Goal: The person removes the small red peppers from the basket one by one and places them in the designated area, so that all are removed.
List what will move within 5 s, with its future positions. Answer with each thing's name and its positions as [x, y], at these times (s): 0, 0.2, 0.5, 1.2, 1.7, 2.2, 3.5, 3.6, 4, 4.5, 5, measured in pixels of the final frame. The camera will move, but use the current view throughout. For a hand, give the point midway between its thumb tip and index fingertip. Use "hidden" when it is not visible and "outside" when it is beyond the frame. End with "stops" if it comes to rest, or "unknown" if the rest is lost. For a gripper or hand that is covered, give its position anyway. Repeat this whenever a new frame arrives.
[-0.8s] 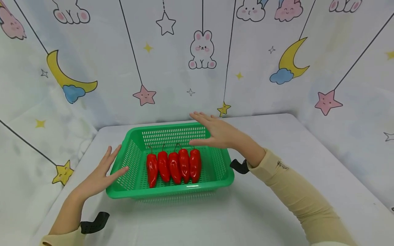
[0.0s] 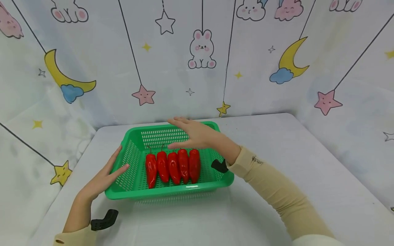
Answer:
right hand: [168, 133] [164, 136] [158, 137] [151, 144] [146, 150] [145, 152] [142, 167] [142, 167] [140, 169] [139, 172] [140, 175]

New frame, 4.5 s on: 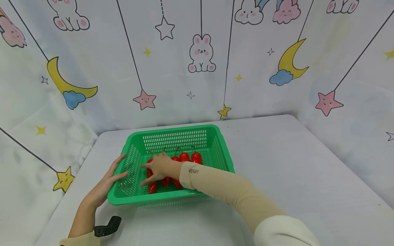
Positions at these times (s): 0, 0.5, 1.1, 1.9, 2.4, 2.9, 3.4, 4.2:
red pepper: [151, 176] [151, 176] [152, 176] [150, 166] [152, 160] [159, 155] [170, 152] [189, 144]
right hand: [140, 176] [142, 179] [144, 180] [142, 169] [144, 162] [150, 156] [162, 153] [181, 146]

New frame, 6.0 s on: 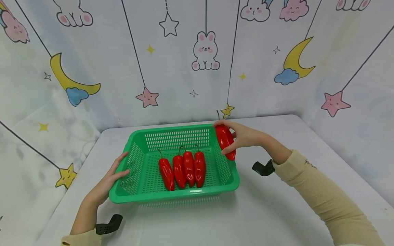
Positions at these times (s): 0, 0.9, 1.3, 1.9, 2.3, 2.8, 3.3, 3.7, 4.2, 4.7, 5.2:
red pepper: [226, 141] [246, 142] [249, 144] [249, 150] [248, 153] [248, 158] [247, 161] stops
right hand: [218, 139] [240, 141] [244, 143] [244, 149] [244, 152] [244, 156] [242, 159] [241, 160] [240, 162] [240, 161] [241, 158]

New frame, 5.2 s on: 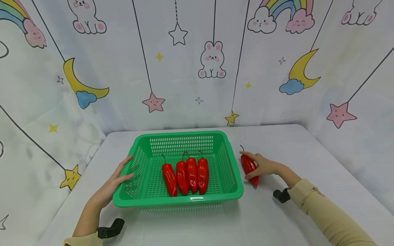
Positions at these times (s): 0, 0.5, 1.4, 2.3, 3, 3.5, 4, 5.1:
right hand: [245, 165] [249, 160] [246, 145] [227, 138] [213, 137] [202, 138] [196, 140] [179, 147]

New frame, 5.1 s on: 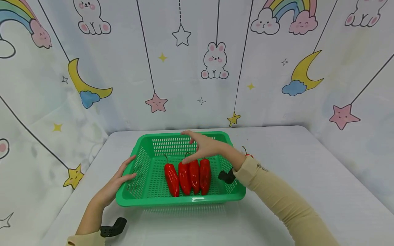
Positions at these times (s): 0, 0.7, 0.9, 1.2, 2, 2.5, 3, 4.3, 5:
right hand: [182, 147] [173, 157] [171, 160] [169, 163] [166, 174] [165, 178] [164, 180] [164, 185] [161, 177]

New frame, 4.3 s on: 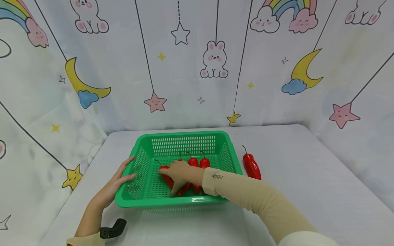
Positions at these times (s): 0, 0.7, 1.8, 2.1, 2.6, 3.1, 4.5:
red pepper: [169, 180] [168, 174] [181, 154] [190, 145] [204, 138] [217, 136] [249, 139]
right hand: [163, 185] [161, 177] [173, 156] [183, 146] [197, 136] [210, 134] [243, 137]

